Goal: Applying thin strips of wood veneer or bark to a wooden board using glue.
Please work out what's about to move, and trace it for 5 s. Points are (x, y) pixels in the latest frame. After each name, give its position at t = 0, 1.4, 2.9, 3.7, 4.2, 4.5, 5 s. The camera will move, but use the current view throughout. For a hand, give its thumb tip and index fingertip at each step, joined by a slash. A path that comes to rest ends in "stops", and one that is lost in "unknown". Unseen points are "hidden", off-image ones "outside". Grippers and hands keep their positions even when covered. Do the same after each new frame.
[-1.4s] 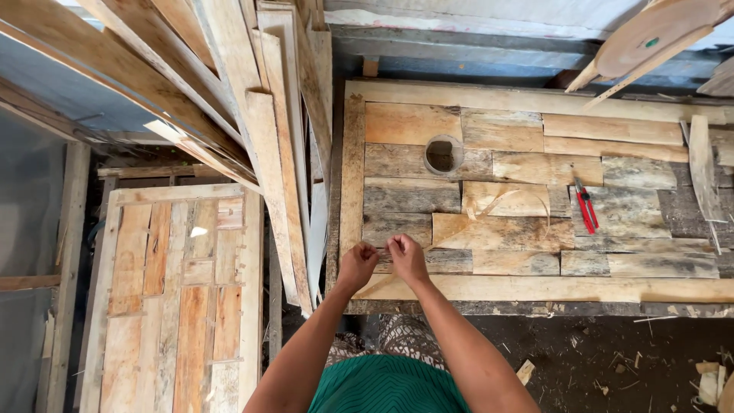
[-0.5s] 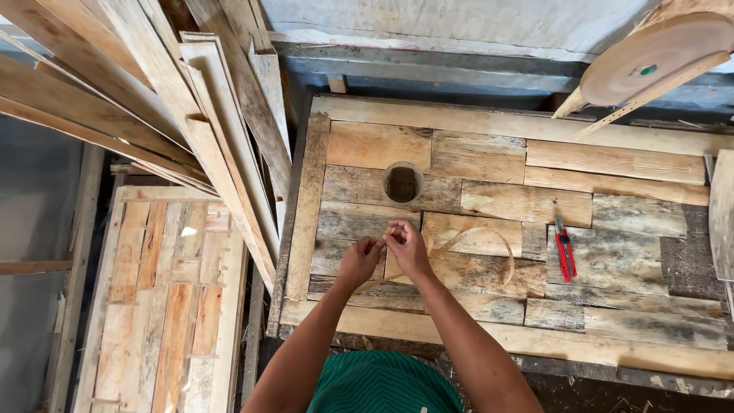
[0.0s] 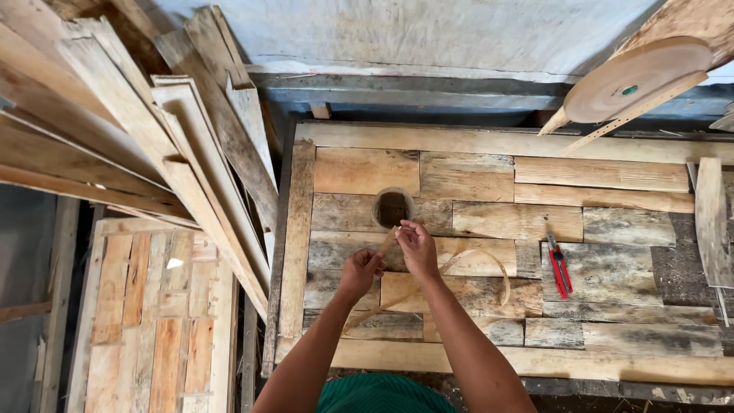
long thin tan veneer tape strip: (376, 262) (380, 239) (382, 238) (351, 265) (349, 269) stops
left hand: (381, 252)/(383, 259) (389, 228)/(391, 238) (389, 226)/(387, 242) (351, 262)/(352, 277) (347, 269)/(348, 283) stops
right hand: (398, 231)/(400, 222) (412, 188)/(430, 178) (389, 217)/(427, 192) (397, 207)/(425, 201) (405, 203)/(423, 204) (415, 196)/(420, 191) (392, 203)/(397, 204)

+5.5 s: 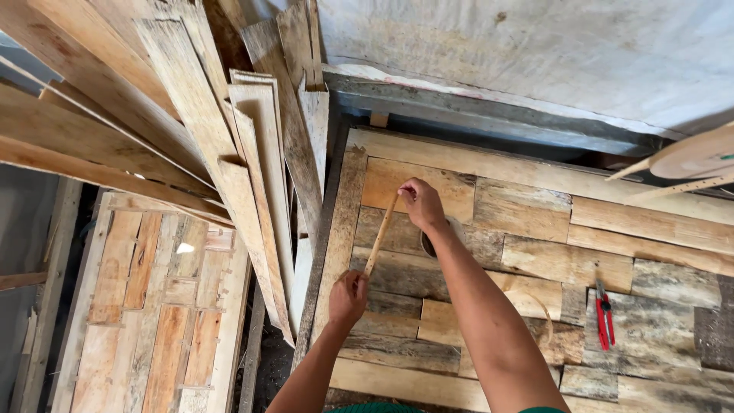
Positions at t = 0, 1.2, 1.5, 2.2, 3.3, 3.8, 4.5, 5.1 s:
long thin tan veneer tape strip: (367, 272) (379, 267) (387, 263) (394, 252) (389, 249) (367, 254) (360, 254) (361, 253)
left hand: (363, 276)/(362, 277) (364, 191)/(368, 173) (376, 192)/(368, 188) (387, 208)/(379, 204) (386, 209)/(380, 207) (368, 213)/(367, 214) (366, 206)/(361, 214) (366, 206)/(360, 213)
right hand: (399, 191)/(402, 188) (385, 176)/(387, 175) (383, 168)/(383, 170) (378, 149)/(380, 151) (375, 144)/(375, 148) (385, 157)/(386, 156) (380, 157)/(383, 156) (378, 155)/(382, 157)

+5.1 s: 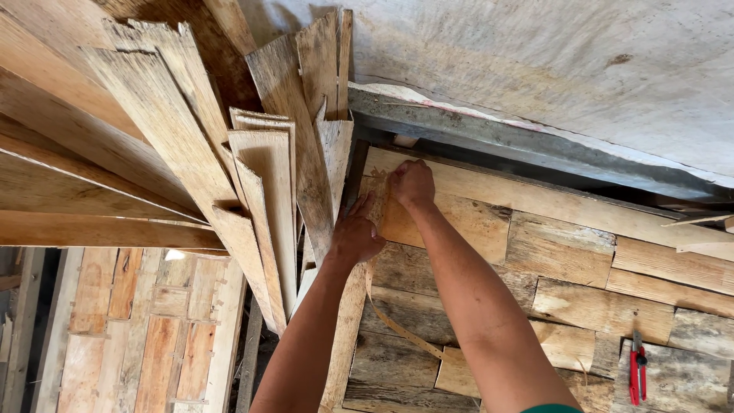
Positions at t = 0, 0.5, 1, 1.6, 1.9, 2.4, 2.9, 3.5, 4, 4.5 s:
right hand: (393, 176)/(398, 177) (394, 169)/(405, 170) (388, 174)/(406, 170) (391, 178)/(405, 172) (392, 175)/(404, 169) (399, 220)/(390, 188) (396, 220)/(392, 185) (398, 234)/(394, 214) (377, 230)/(385, 202) (384, 233)/(393, 198)

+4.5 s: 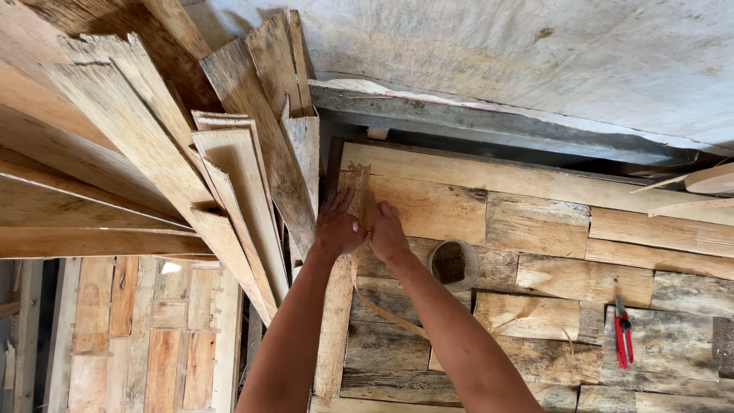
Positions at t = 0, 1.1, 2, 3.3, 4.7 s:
left hand: (361, 229)/(356, 238) (362, 226)/(355, 235) (357, 226)/(354, 235) (349, 229)/(353, 235) (344, 226)/(361, 191)
right hand: (365, 225)/(371, 190) (374, 229)/(364, 195) (360, 246)/(371, 240) (364, 246)/(371, 244) (356, 258)/(363, 256)

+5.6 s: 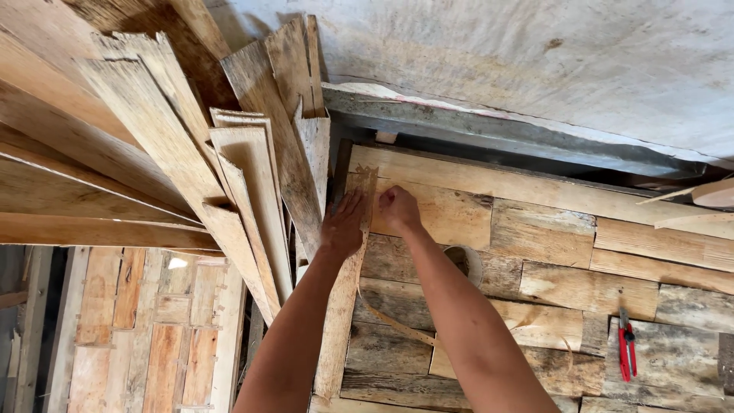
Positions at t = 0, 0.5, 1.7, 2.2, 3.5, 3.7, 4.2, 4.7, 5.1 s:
left hand: (354, 227)/(364, 192) (360, 228)/(365, 194) (363, 229)/(366, 194) (356, 225)/(365, 194) (361, 222)/(369, 196) (361, 222)/(370, 196) (365, 222)/(367, 195) (363, 223)/(368, 194) (369, 226)/(369, 191)
right hand: (383, 196)/(384, 199) (372, 182)/(384, 206) (375, 175)/(386, 203) (369, 209)/(385, 204) (366, 225)/(384, 205) (368, 225)/(385, 203) (366, 230)/(384, 200) (370, 229)/(383, 207) (366, 236)/(382, 205)

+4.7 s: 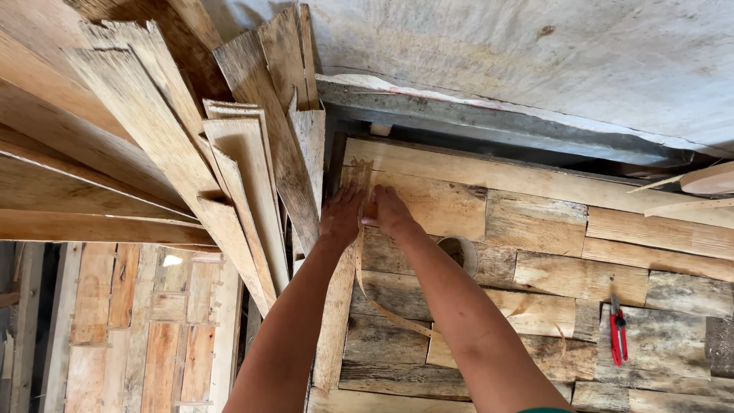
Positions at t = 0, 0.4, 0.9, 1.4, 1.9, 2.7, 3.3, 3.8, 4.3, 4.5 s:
long thin tan veneer tape strip: (360, 280) (359, 280) (361, 280) (361, 282) (362, 287) (361, 290) (360, 290) (364, 294) (361, 276) (370, 304)
left hand: (356, 216)/(361, 187) (363, 219)/(362, 184) (361, 227)/(359, 186) (355, 213)/(352, 211) (348, 254)/(345, 256) (357, 261)/(353, 264) (356, 257)/(356, 269) (361, 261)/(359, 278) (378, 273)/(377, 280) (377, 272)/(374, 282)
right hand: (364, 222)/(376, 200) (360, 229)/(376, 198) (360, 235)/(373, 202) (365, 218)/(373, 215) (364, 220)/(373, 220) (352, 238)/(369, 220) (352, 237)/(369, 221) (352, 241)/(367, 221) (352, 240)/(370, 216) (353, 234)/(367, 222)

